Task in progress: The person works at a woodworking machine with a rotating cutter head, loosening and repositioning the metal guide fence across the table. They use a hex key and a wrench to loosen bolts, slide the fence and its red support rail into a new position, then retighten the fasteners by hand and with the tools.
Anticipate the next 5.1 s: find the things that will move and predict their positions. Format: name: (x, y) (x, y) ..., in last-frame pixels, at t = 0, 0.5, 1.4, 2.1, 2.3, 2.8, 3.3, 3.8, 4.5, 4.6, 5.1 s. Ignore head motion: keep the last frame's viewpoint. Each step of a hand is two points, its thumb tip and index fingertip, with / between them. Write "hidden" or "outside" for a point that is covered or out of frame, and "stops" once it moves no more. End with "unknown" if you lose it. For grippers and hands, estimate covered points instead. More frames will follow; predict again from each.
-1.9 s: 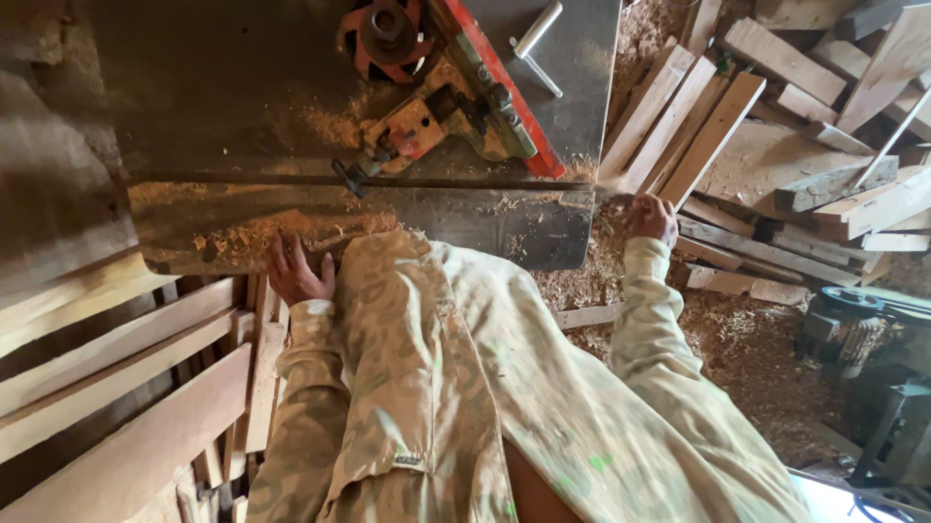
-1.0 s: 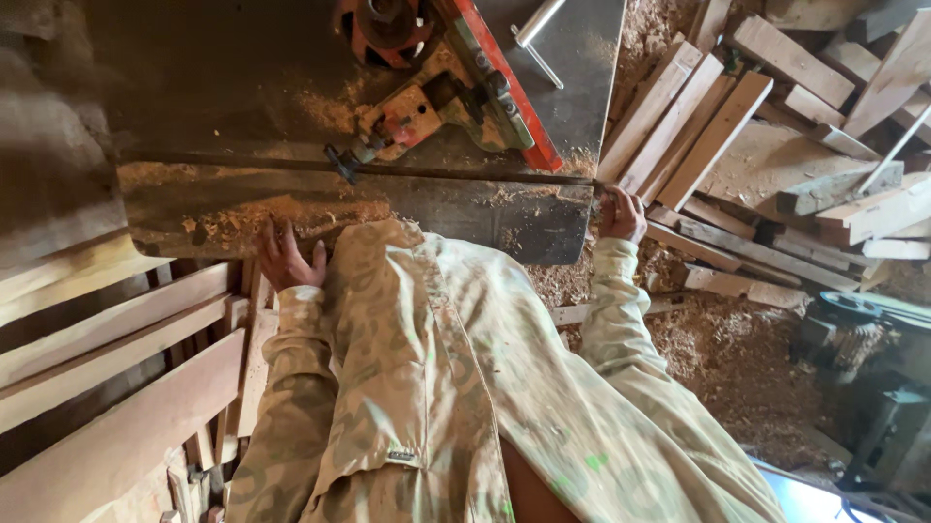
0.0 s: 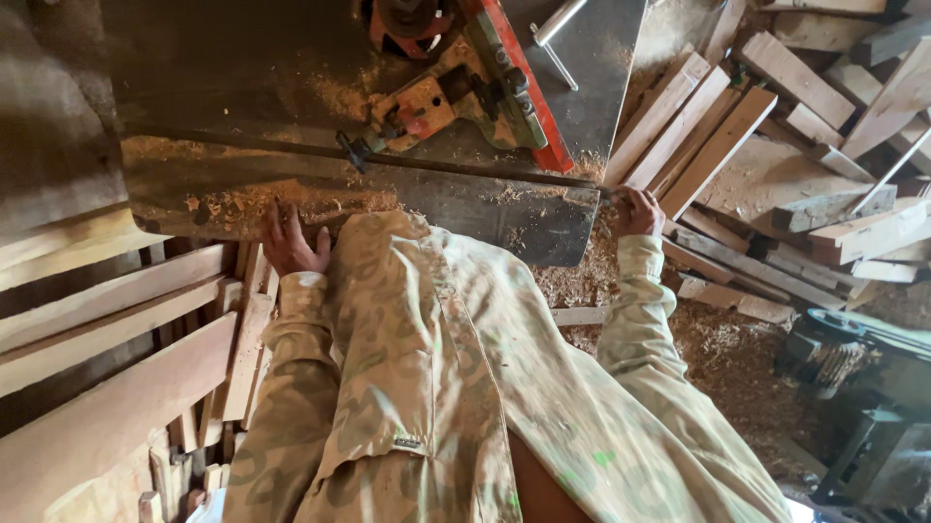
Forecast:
left hand: (326, 224)/(291, 197) (327, 223)/(292, 196) (326, 225)/(292, 197) (327, 225)/(290, 196) (329, 222)/(288, 193) (330, 223)/(293, 194) (330, 220)/(288, 191) (380, 203)/(356, 175) (392, 175)/(357, 141) (394, 175)/(353, 136) (378, 150)/(338, 118)
right hand: (616, 196)/(619, 186) (620, 194)/(621, 188) (614, 195)/(617, 188) (615, 192)/(608, 181) (613, 195)/(614, 183) (584, 188)/(590, 180) (460, 212)/(479, 163) (414, 231)/(409, 178) (541, 148)/(540, 143) (539, 149)/(539, 145) (529, 152)/(557, 116)

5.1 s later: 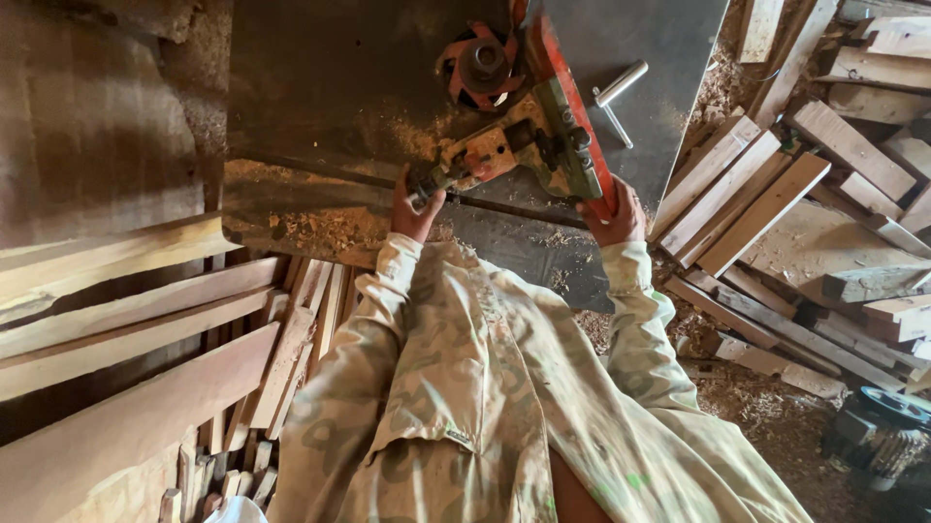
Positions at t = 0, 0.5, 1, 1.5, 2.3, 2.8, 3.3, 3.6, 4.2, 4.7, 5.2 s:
metal guide fence with red rail: (532, 142) (534, 137) (528, 145) (510, 198) (495, 212) (493, 210) (491, 209) (488, 211) stops
left hand: (443, 192)/(409, 160) (438, 157)/(427, 161) (428, 153)/(411, 161) (408, 180)/(391, 191) (387, 199)/(376, 202) (383, 200)/(373, 198) (378, 191)/(372, 189) (374, 195)/(367, 191) (372, 188)/(368, 186) (367, 171)/(370, 177) (374, 177)/(370, 176)
right hand: (582, 205)/(612, 175) (603, 209)/(608, 183) (589, 224)/(602, 212) (559, 279)/(572, 272) (530, 296)/(548, 286) (511, 270)/(543, 230) (515, 259)/(545, 219) (513, 263)/(543, 218) (578, 205)/(538, 171) (540, 178)/(552, 132) (591, 87)/(549, 116)

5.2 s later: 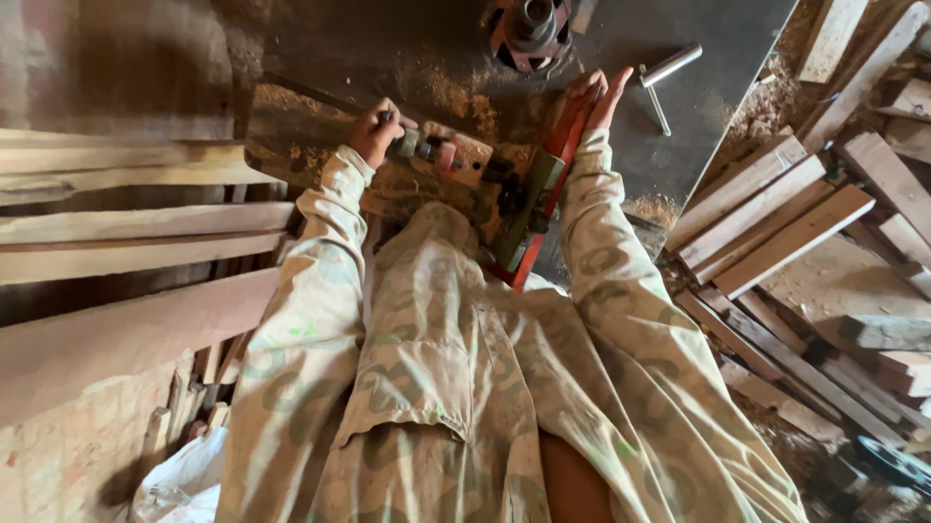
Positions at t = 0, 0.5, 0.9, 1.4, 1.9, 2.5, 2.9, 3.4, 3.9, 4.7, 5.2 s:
metal guide fence with red rail: (506, 183) (511, 182) (504, 179) (496, 172) (496, 174) (493, 172) (465, 157) stops
left hand: (399, 125)/(396, 124) (406, 115)/(401, 116) (405, 110)/(402, 115) (400, 103)/(401, 108) (399, 115)/(377, 98) (442, 161)/(431, 129) (413, 148)/(400, 119) (406, 148)/(395, 116) (391, 135)/(396, 111) (469, 149)/(468, 118) (462, 145)/(464, 123)
right hand: (638, 63)/(588, 88) (636, 58)/(617, 83) (631, 58)/(624, 68) (608, 39)/(596, 55) (609, 128)/(614, 116) (534, 177)/(553, 149) (497, 156)/(524, 127) (503, 170)/(516, 141) (447, 239)/(499, 177) (494, 196)/(500, 180) (533, 22)/(545, 4)

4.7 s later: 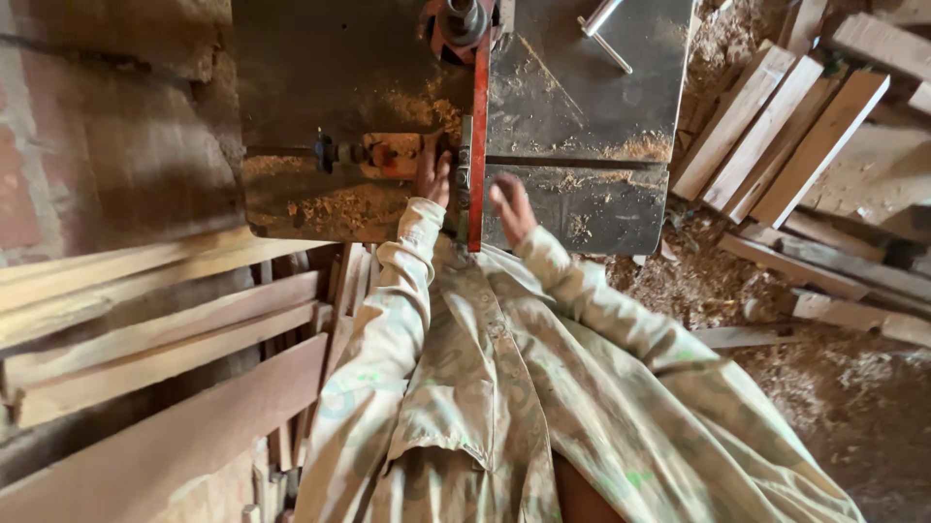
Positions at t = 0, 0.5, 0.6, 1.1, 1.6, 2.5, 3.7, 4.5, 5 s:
left hand: (450, 144)/(441, 119) (443, 145)/(439, 125) (445, 140)/(441, 127) (447, 145)/(448, 145) (421, 185)/(413, 175) (402, 154)/(414, 153) (447, 145)/(451, 140) (436, 217)/(434, 217) (459, 227)/(442, 209)
right hand: (489, 182)/(490, 168) (467, 6)/outside (472, 10)/outside (483, 50)/(489, 36) (523, 176)/(528, 165) (517, 177)/(522, 171) (518, 178)/(523, 171) (513, 183)/(519, 176) (457, 211)/(485, 157)

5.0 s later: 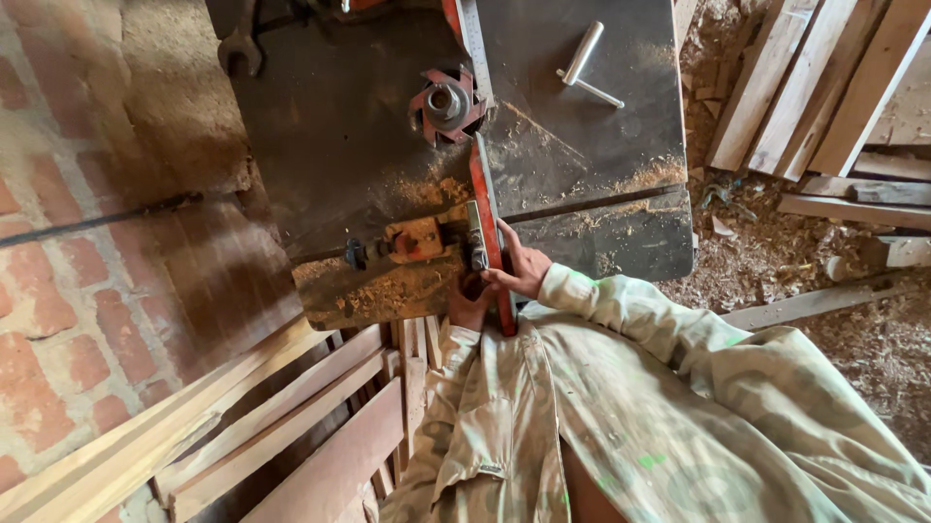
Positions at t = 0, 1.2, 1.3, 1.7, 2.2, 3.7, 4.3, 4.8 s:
left hand: (496, 285)/(476, 269) (525, 313)/(493, 275) (527, 312)/(493, 274) (534, 315)/(492, 271) (538, 315)/(492, 273) (452, 224)/(463, 225) (462, 221)/(465, 218) (464, 226)/(469, 221)
right hand: (490, 277)/(505, 217) (448, 127)/(456, 84) (431, 121)/(436, 71) (448, 118)/(422, 84) (461, 115)/(433, 78) (554, 210)/(551, 205) (563, 205)/(560, 199) (565, 208)/(564, 204)

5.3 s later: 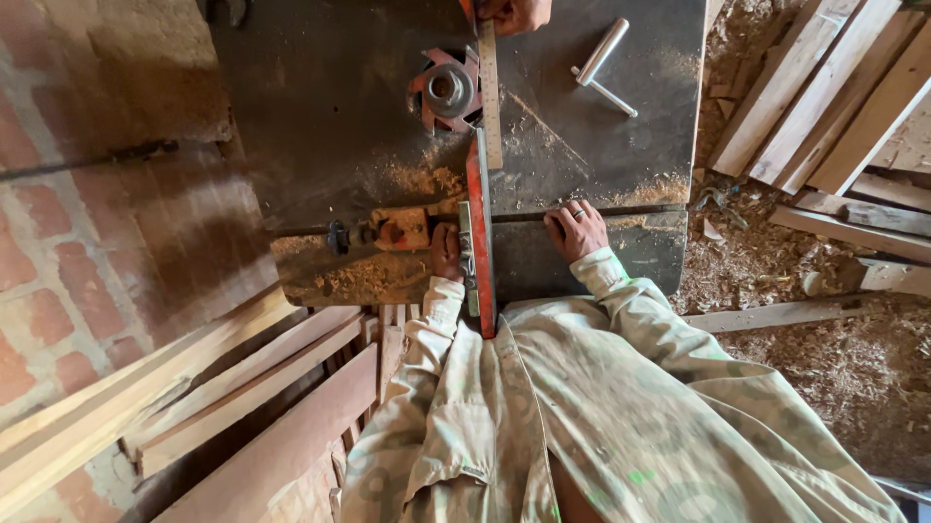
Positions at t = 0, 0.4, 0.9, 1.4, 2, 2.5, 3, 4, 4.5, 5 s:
left hand: (447, 220)/(455, 210) (449, 209)/(461, 200) (453, 208)/(459, 206) (457, 220)/(462, 222) (362, 242)/(320, 246) (366, 217)/(330, 240) (379, 218)/(338, 233) (379, 224)/(351, 216) stops
right hand: (547, 220)/(552, 216) (548, 218)/(553, 215) (548, 216)/(553, 214) (550, 215)/(554, 213) (484, 320)/(479, 298) (477, 323)/(475, 303) (492, 316)/(485, 303) (499, 241)/(501, 198) (514, 223)/(515, 190) (508, 223)/(523, 186)

